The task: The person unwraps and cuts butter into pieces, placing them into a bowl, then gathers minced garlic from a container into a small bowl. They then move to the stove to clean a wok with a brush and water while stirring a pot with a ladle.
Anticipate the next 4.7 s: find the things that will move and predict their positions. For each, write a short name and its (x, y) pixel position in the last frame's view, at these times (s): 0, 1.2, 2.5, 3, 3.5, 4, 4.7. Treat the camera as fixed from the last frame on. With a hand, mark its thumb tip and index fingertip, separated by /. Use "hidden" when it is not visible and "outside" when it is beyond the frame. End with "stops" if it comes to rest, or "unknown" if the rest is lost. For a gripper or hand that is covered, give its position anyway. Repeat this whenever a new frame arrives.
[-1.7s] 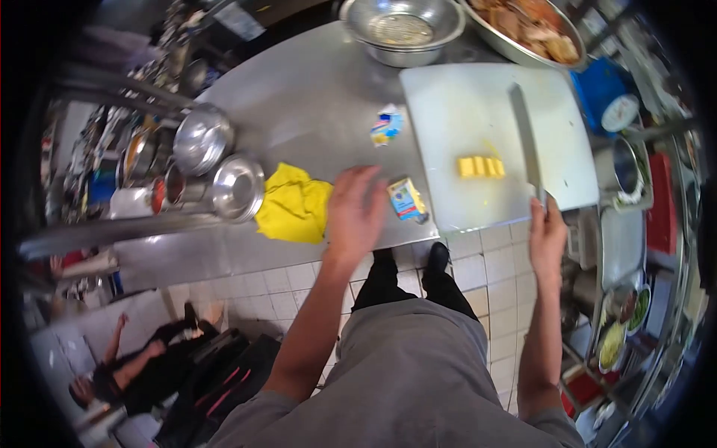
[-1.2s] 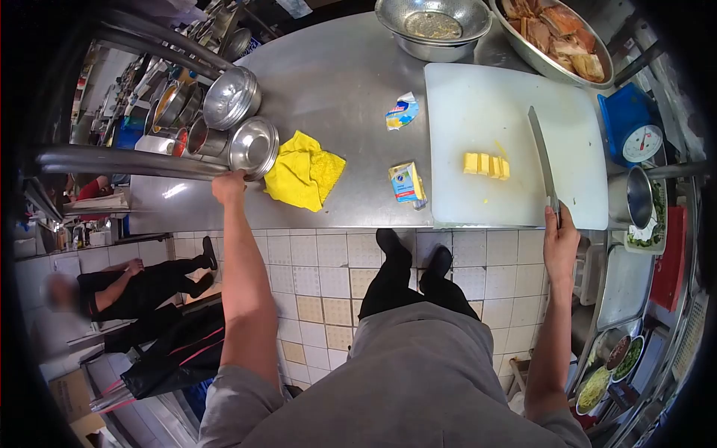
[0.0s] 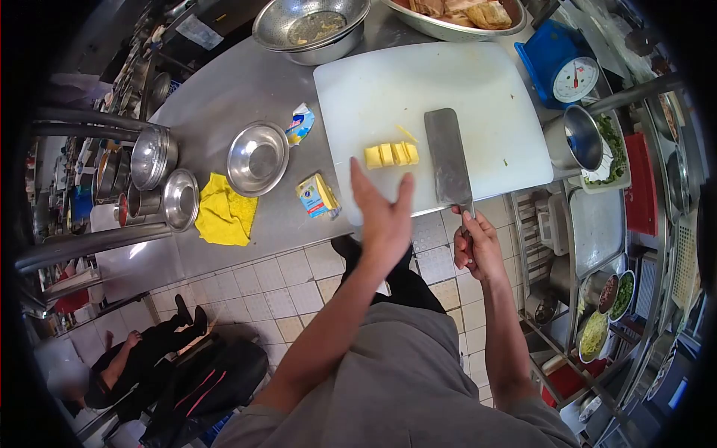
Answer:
cleaver with red handle: (450, 170) (294, 161) (446, 134) (411, 139) (398, 145) (398, 148) (425, 90)
sliced butter pieces: (391, 155) (257, 151) (259, 161) stops
butter block in blue wrapper: (316, 195) (316, 195) (312, 192) (389, 157) (382, 160) (386, 164) (384, 157)
left hand: (407, 179)/(353, 163) (250, 152)/(234, 138) (321, 213)/(299, 170) (391, 181)/(371, 134) (343, 205)/(320, 180) (382, 162)/(375, 146) (364, 164)/(358, 150)
right hand: (468, 211)/(455, 212) (315, 199)/(330, 198) (455, 187)/(459, 175) (432, 208)/(437, 190) (419, 205)/(428, 208) (416, 202)/(428, 210) (438, 182)/(436, 176)

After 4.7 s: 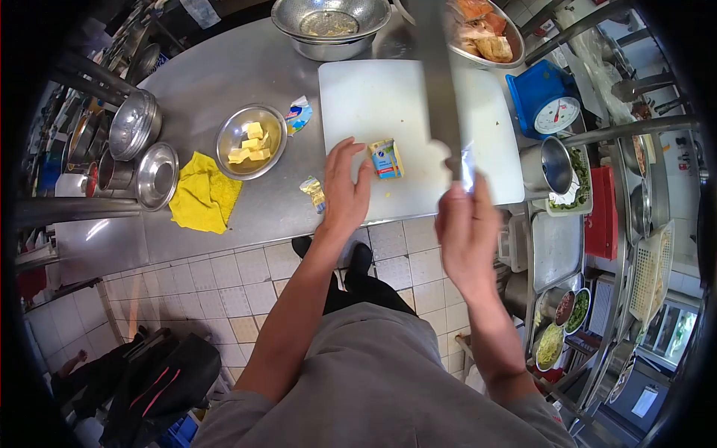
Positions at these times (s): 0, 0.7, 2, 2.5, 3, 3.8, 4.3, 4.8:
cleaver with red handle: (446, 106) (421, 135) (421, 124) stops
butter block in blue wrapper: (385, 159) (390, 161) (307, 177) hidden hidden (301, 172) stops
long butter slab: hidden hidden (370, 162) (316, 180) (317, 175) (332, 138) (345, 139) (345, 150)
small wrapper scrap: hidden hidden (328, 142) (274, 176) (278, 173) (255, 208) (263, 195) (273, 201)
left hand: (365, 163)/(361, 149) (388, 178)/(384, 143) (318, 190)/(299, 162) (305, 191)/(298, 167) (308, 187)/(309, 173) (277, 214)/(278, 211) (284, 205)/(281, 197) (298, 206)/(296, 201)
right hand: (454, 185)/(447, 180) (430, 184)/(432, 191) (373, 168)/(360, 160) (321, 187)/(314, 178) (314, 193)/(307, 181) (325, 136)/(321, 133) (338, 143)/(338, 137) (335, 152)/(347, 137)

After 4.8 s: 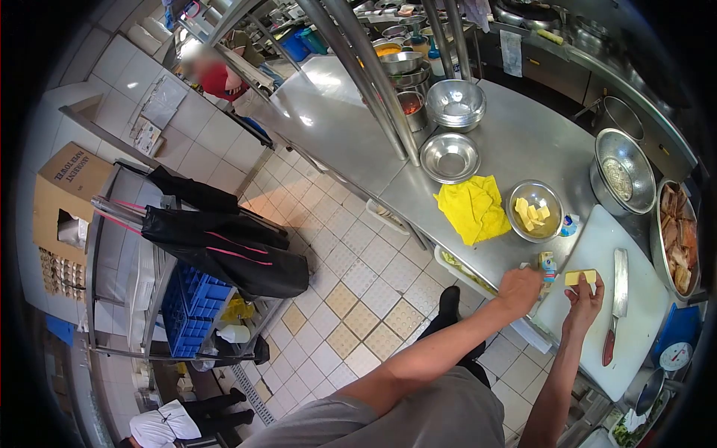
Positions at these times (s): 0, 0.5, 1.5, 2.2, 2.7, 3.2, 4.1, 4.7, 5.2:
long butter slab: (580, 278) (589, 281) (572, 244) (542, 207) stops
torn blue and white wrapper: (570, 225) (570, 225) (570, 225) (570, 225) (568, 247) (561, 273) hidden hidden hidden
small wrapper scrap: (525, 265) (511, 266) hidden (534, 264) (534, 262) (533, 261) (533, 278) (538, 279) hidden
left hand: (537, 284)/(537, 280) (527, 285)/(529, 280) (542, 293)/(547, 287) (526, 277)/(535, 268) (540, 276)/(554, 260) (527, 277)/(534, 272) (530, 287)/(536, 276) (535, 281)/(540, 275) (542, 282)/(549, 274)
right hand: (584, 276)/(591, 272) (592, 281)/(599, 278) (578, 243)/(587, 236) (582, 257)/(592, 240) (567, 261)/(563, 258) (557, 287)/(557, 282) (536, 283)/(535, 277) (553, 285)/(555, 275) (555, 270)/(553, 261)

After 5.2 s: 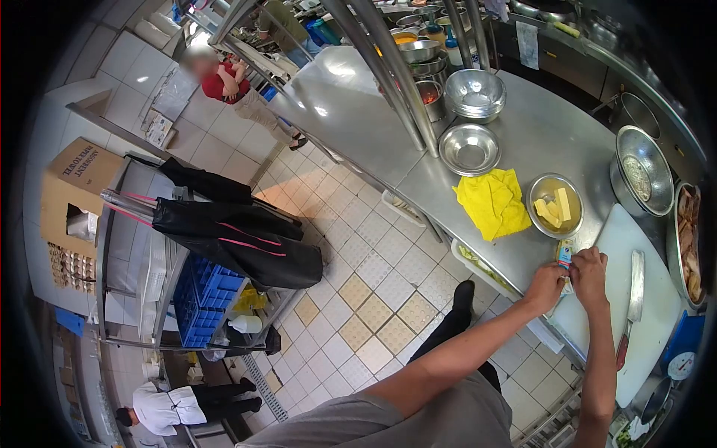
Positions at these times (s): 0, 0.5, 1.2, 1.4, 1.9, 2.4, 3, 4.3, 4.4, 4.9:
buttery wrapper strip: (563, 287) (563, 287) (565, 289) (575, 301) (560, 336) (499, 340) hidden (281, 438) (279, 438) (254, 422)
left hand: (561, 281)/(568, 274) (549, 267)/(554, 260) (556, 292)/(561, 285) (570, 300)/(578, 294) (552, 329)/(558, 323) (498, 329)/(508, 320) (420, 396)/(427, 396) (283, 430)/(284, 423) (281, 429)/(282, 423) (251, 421)/(251, 417)
right hand: (574, 270)/(573, 260) (575, 258)/(575, 258) (555, 309)/(557, 302) (596, 328)/(603, 321) (577, 336)/(587, 319) (502, 352)/(505, 335) (412, 425)/(403, 416) (275, 440)/(270, 439) (272, 438)/(268, 438) (237, 420)/(234, 418)

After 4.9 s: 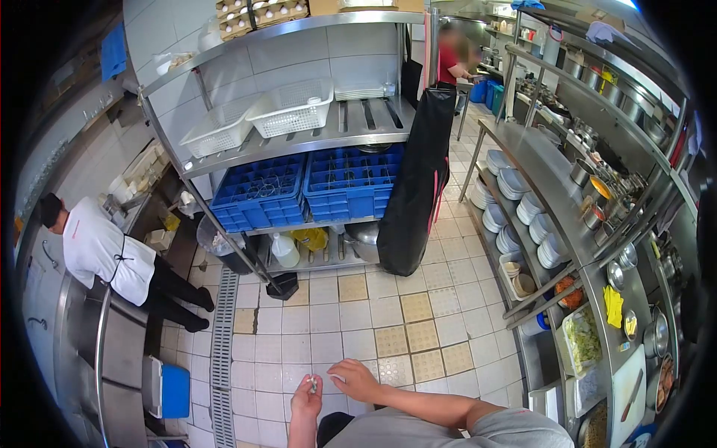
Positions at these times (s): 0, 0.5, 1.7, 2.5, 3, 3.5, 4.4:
left hand: (309, 382)/(306, 375) (236, 400)/(240, 397) (282, 346)/(284, 349) (441, 335)/(441, 326) (521, 297)/(519, 292) (499, 352)/(501, 345) (599, 323)/(599, 320)
right hand: (335, 379)/(331, 373) (415, 381)/(417, 382) outside outside (619, 358)/(615, 364) (632, 342)/(631, 351) (626, 353)/(628, 355)

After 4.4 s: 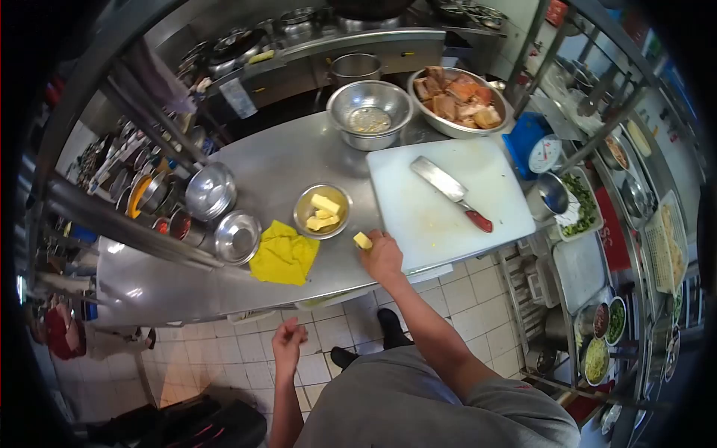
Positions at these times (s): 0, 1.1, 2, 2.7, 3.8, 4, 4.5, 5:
small steel bowl: (323, 212) (322, 217) (304, 248) (285, 285) (309, 294) (306, 294) (305, 306) (309, 309)
sliced butter pieces: (320, 221) (317, 225) (302, 258) (284, 293) (304, 297) (303, 299) (309, 301) (310, 313)
butter block in blue wrapper: (364, 241) (601, 156) hidden hidden hidden hidden hidden hidden
long butter slab: (326, 204) (323, 213) (308, 245) (289, 280) (314, 298) (309, 297) (293, 297) (305, 296)
left hand: (298, 329)/(295, 319) (318, 235)/(319, 232) (301, 275)/(301, 276) (285, 311)/(287, 309) (292, 320)/(278, 315) (316, 309)/(283, 293) (302, 313)/(285, 287) (278, 326)/(268, 315)
right hand: (366, 250)/(373, 240) (598, 155)/(602, 158) (607, 155)/(618, 172) (607, 160)/(624, 167) (337, 292)/(343, 291) (333, 294)/(339, 292) (331, 302)/(336, 299) (339, 304)/(342, 301)

